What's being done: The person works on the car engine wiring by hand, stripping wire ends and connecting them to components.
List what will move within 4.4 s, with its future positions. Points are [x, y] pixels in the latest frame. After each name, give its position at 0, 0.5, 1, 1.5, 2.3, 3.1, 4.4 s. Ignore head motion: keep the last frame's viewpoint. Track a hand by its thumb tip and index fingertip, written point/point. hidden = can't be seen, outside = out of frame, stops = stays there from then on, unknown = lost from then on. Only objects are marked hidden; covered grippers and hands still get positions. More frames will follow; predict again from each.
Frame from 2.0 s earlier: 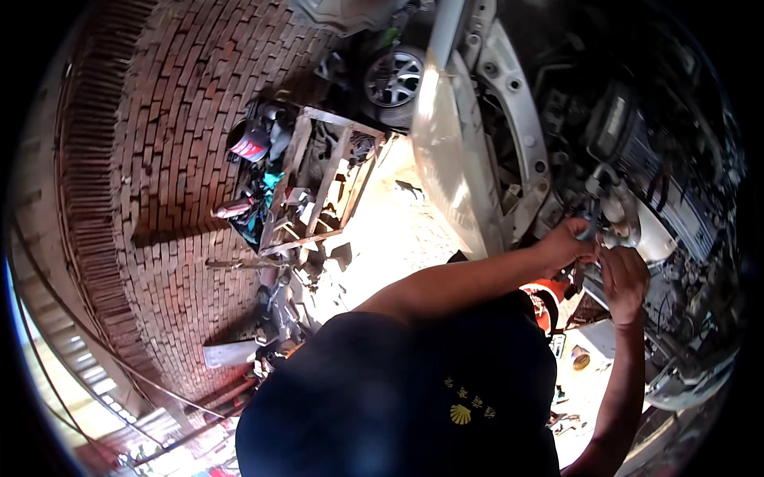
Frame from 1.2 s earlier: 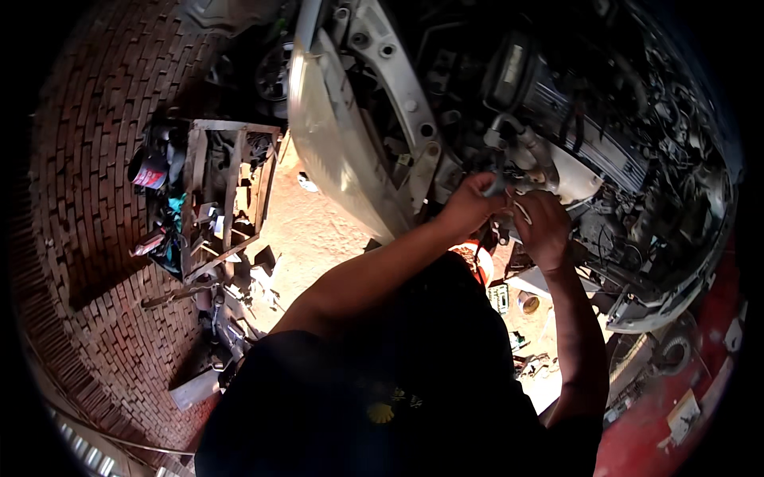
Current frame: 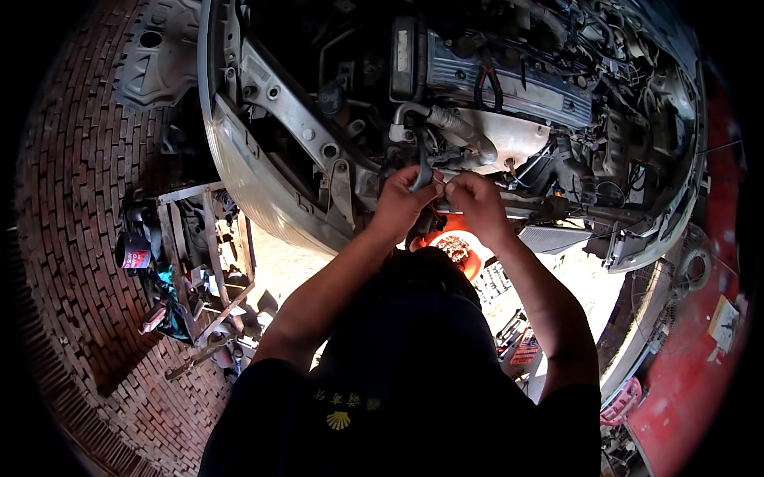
grey-sleeved wiring harness with red and yellow wires: [423, 176] [422, 174] [402, 169] [421, 149] hidden hidden hidden
left hand: [441, 189]/[441, 178] [435, 187]/[434, 178] [418, 180]/[418, 171] [418, 158]/[425, 160] [420, 164]/[421, 153] [430, 176]/[431, 166] [413, 160]/[411, 156]
right hand: [450, 188]/[448, 189] [449, 194]/[449, 183] [426, 178]/[416, 189] [427, 174]/[435, 173] [425, 151]/[431, 153] [423, 146]/[426, 143] [425, 159]/[428, 159]

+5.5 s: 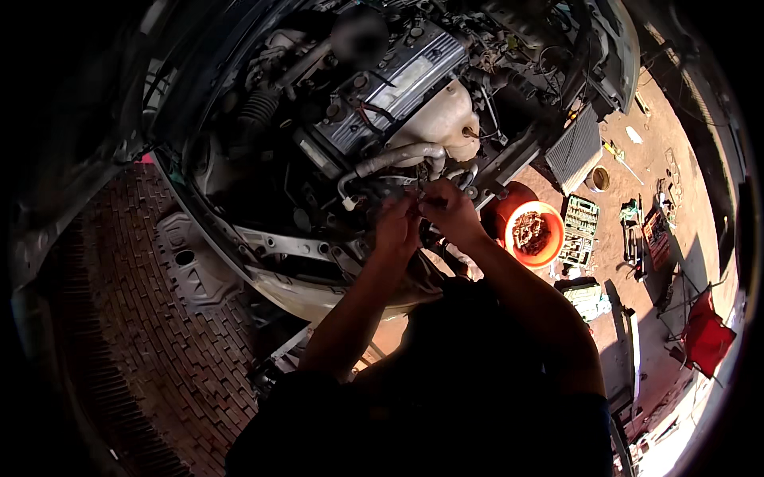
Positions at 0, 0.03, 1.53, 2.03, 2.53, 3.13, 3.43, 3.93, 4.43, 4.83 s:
left hand: [407, 194]/[408, 189] [405, 196]/[406, 191] [409, 211]/[410, 204] [409, 206]/[408, 203] [393, 210]/[400, 203] [403, 211]/[406, 208] [400, 213]/[406, 213] [404, 214]/[407, 214] [396, 213]/[401, 213] [401, 210]/[412, 212]
right hand: [424, 207]/[425, 194] [420, 209]/[422, 194] [423, 201]/[425, 198] [422, 200]/[425, 196] [425, 194]/[428, 197] [423, 185]/[426, 194] [425, 193]/[428, 197] [427, 190]/[429, 194] [423, 183]/[427, 190] [423, 180]/[425, 181]

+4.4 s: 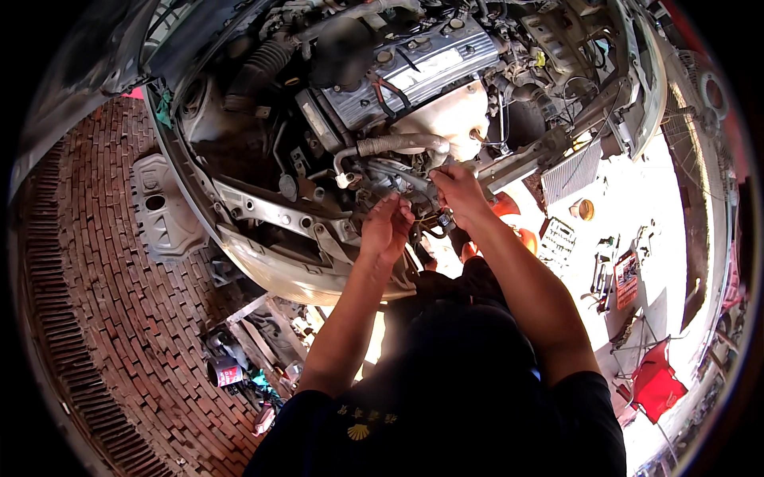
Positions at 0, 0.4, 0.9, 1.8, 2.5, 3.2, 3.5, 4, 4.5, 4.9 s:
grey-sleeved wiring harness with red and yellow wires: [423, 188] [420, 183] [417, 192] [399, 200] [409, 198] [398, 196] [391, 197] [406, 195] [401, 185] [403, 182]
left hand: [393, 194]/[398, 195] [398, 193]/[409, 198] [389, 194]/[400, 195] [386, 191]/[391, 197] [401, 196]/[405, 196] [363, 175]/[399, 187] [354, 186]/[392, 188] [368, 185]/[403, 183] [377, 182]/[409, 181] [377, 179]/[408, 183]
right hand: [429, 172]/[430, 180] [430, 168]/[430, 170] [426, 176]/[425, 177] [412, 218]/[408, 214] [425, 223]/[421, 218] [429, 206]/[424, 212] [429, 203]/[423, 208] [440, 198]/[436, 195] [415, 183]/[418, 187] [418, 174]/[421, 178]

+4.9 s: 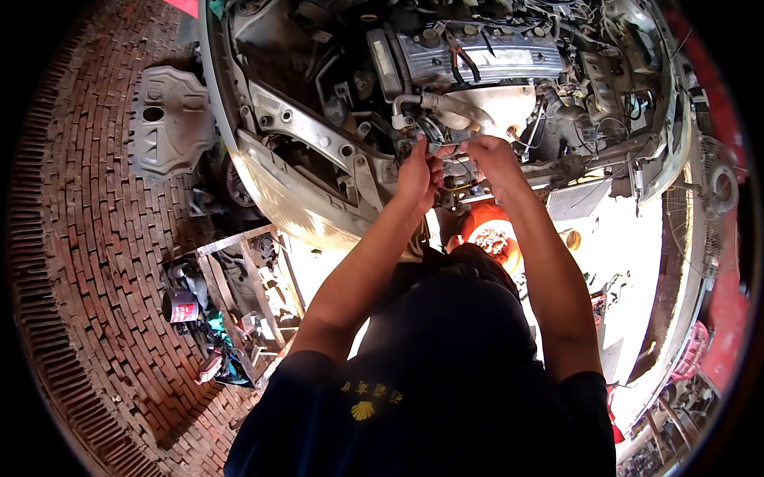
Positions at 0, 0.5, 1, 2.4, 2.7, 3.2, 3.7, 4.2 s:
right hand: [462, 146]/[462, 150] [462, 146]/[462, 151] [468, 158]/[464, 161] [464, 161]/[463, 159] [465, 160]/[462, 161] [464, 159]/[461, 161] [459, 156]/[457, 161] [634, 159]/[629, 125]

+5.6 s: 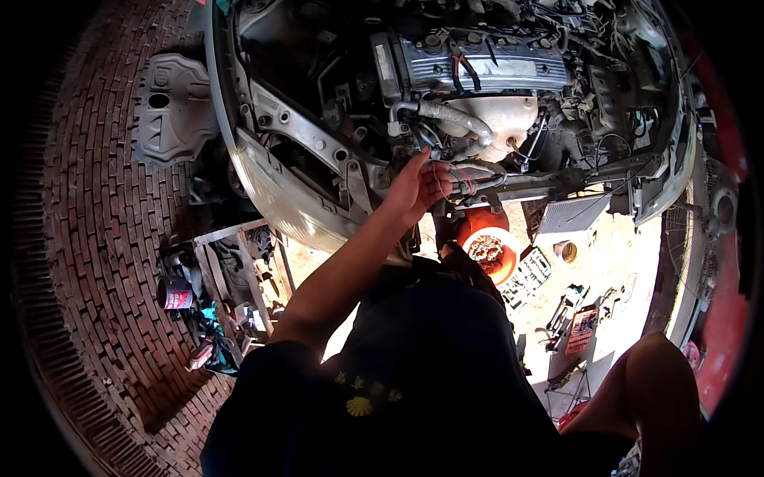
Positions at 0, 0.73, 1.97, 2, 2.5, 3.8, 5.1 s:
left hand: [426, 150]/[446, 169] [440, 167]/[443, 170] [347, 169]/[353, 155] [345, 169]/[351, 153] [355, 146]/[349, 138] [348, 120]/[341, 129] [352, 114]/[343, 125]
right hand: [634, 450]/[653, 438] [603, 215]/[601, 193] [508, 251]/[507, 247] [507, 247]/[506, 243] [452, 218]/[453, 201] [462, 203]/[468, 185] [463, 167]/[465, 163]

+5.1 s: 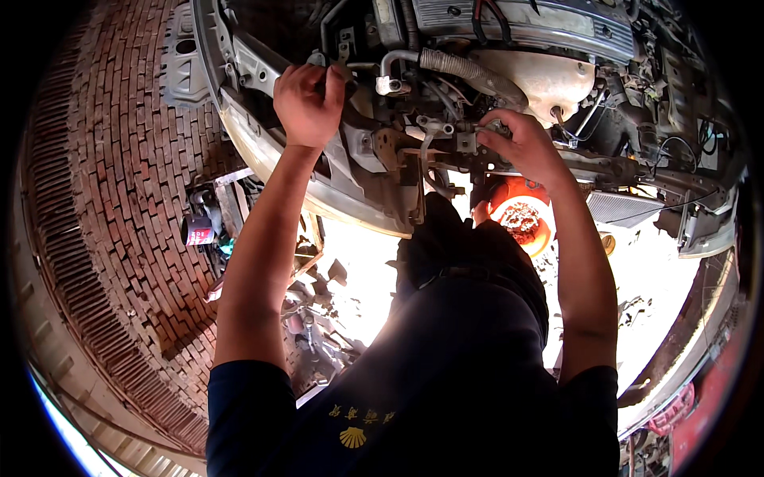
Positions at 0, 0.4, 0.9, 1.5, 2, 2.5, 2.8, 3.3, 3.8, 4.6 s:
left hand: [335, 66]/[327, 79] [334, 69]/[326, 81] [332, 70]/[324, 82] [326, 70]/[321, 83] [320, 65]/[316, 68] [367, 75]/[346, 76] [400, 82]/[385, 67] [420, 44]/[389, 35] [413, 53]/[400, 44] [405, 98]/[390, 95]
right hand: [476, 135]/[483, 128] [470, 142]/[471, 116] [497, 144]/[499, 113] [566, 216]/[557, 215] [548, 272]/[541, 272] [454, 331]/[449, 328] [418, 343]/[412, 340] [406, 346]/[402, 341] [390, 340]/[385, 335] [446, 343]/[441, 341]

